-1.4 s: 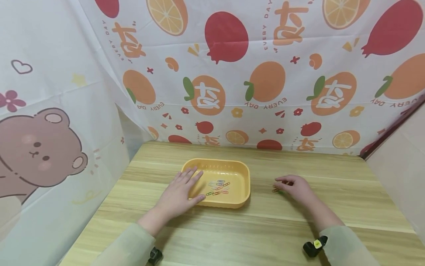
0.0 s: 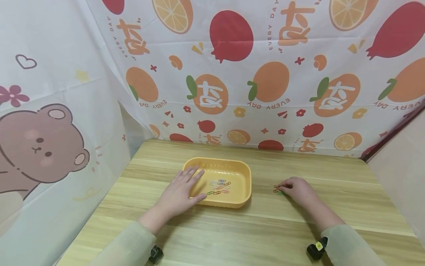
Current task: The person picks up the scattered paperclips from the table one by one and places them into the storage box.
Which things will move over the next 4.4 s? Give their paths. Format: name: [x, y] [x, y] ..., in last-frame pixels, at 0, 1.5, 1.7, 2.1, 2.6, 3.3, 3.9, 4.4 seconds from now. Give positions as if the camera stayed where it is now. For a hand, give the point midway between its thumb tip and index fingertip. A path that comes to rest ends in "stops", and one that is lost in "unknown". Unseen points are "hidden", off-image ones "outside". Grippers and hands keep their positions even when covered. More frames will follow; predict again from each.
dark red paperclip: [277, 186] [277, 184] [277, 182] [276, 178] [269, 174] [246, 167] [222, 171] [213, 180]
right hand: [268, 189] [268, 185] [269, 184] [267, 180] [259, 174] [236, 168] [212, 173] [204, 182]

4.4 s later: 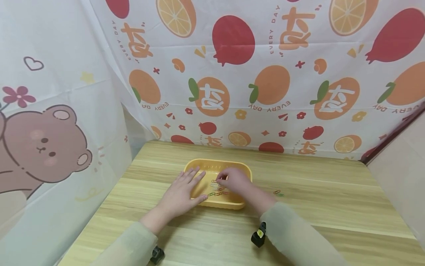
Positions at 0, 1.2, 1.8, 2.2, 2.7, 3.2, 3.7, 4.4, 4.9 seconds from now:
dark red paperclip: [214, 181] [209, 190] stops
right hand: [205, 183] [199, 188] [206, 181] [217, 175] [240, 176] [265, 189] [270, 195] stops

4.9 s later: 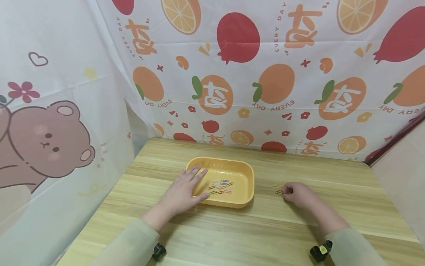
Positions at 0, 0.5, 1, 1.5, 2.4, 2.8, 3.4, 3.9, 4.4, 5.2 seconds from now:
green paperclip: hidden hidden hidden [284, 196] [283, 195] [282, 193] [276, 183] [258, 173] [237, 170] [224, 185]
right hand: [273, 197] [274, 198] [276, 200] [274, 199] [273, 197] [273, 195] [265, 185] [248, 175] [228, 172] [215, 188]

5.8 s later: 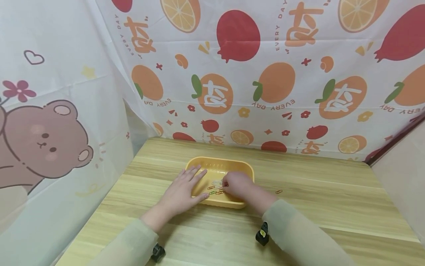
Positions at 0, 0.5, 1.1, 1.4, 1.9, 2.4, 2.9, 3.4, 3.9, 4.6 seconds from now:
right hand: [213, 191] [211, 187] [218, 174] [229, 170] [246, 174] [265, 183] [270, 185] [270, 191] stops

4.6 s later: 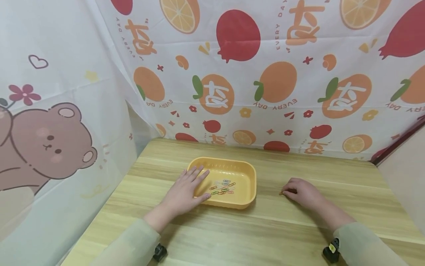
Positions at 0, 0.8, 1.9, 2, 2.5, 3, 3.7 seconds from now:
red paperclip: [282, 194] [282, 192] [264, 176] [261, 174] [247, 167] [234, 170] [223, 180]
right hand: [271, 194] [272, 193] [254, 177] [251, 175] [236, 169] [224, 170] [213, 179]

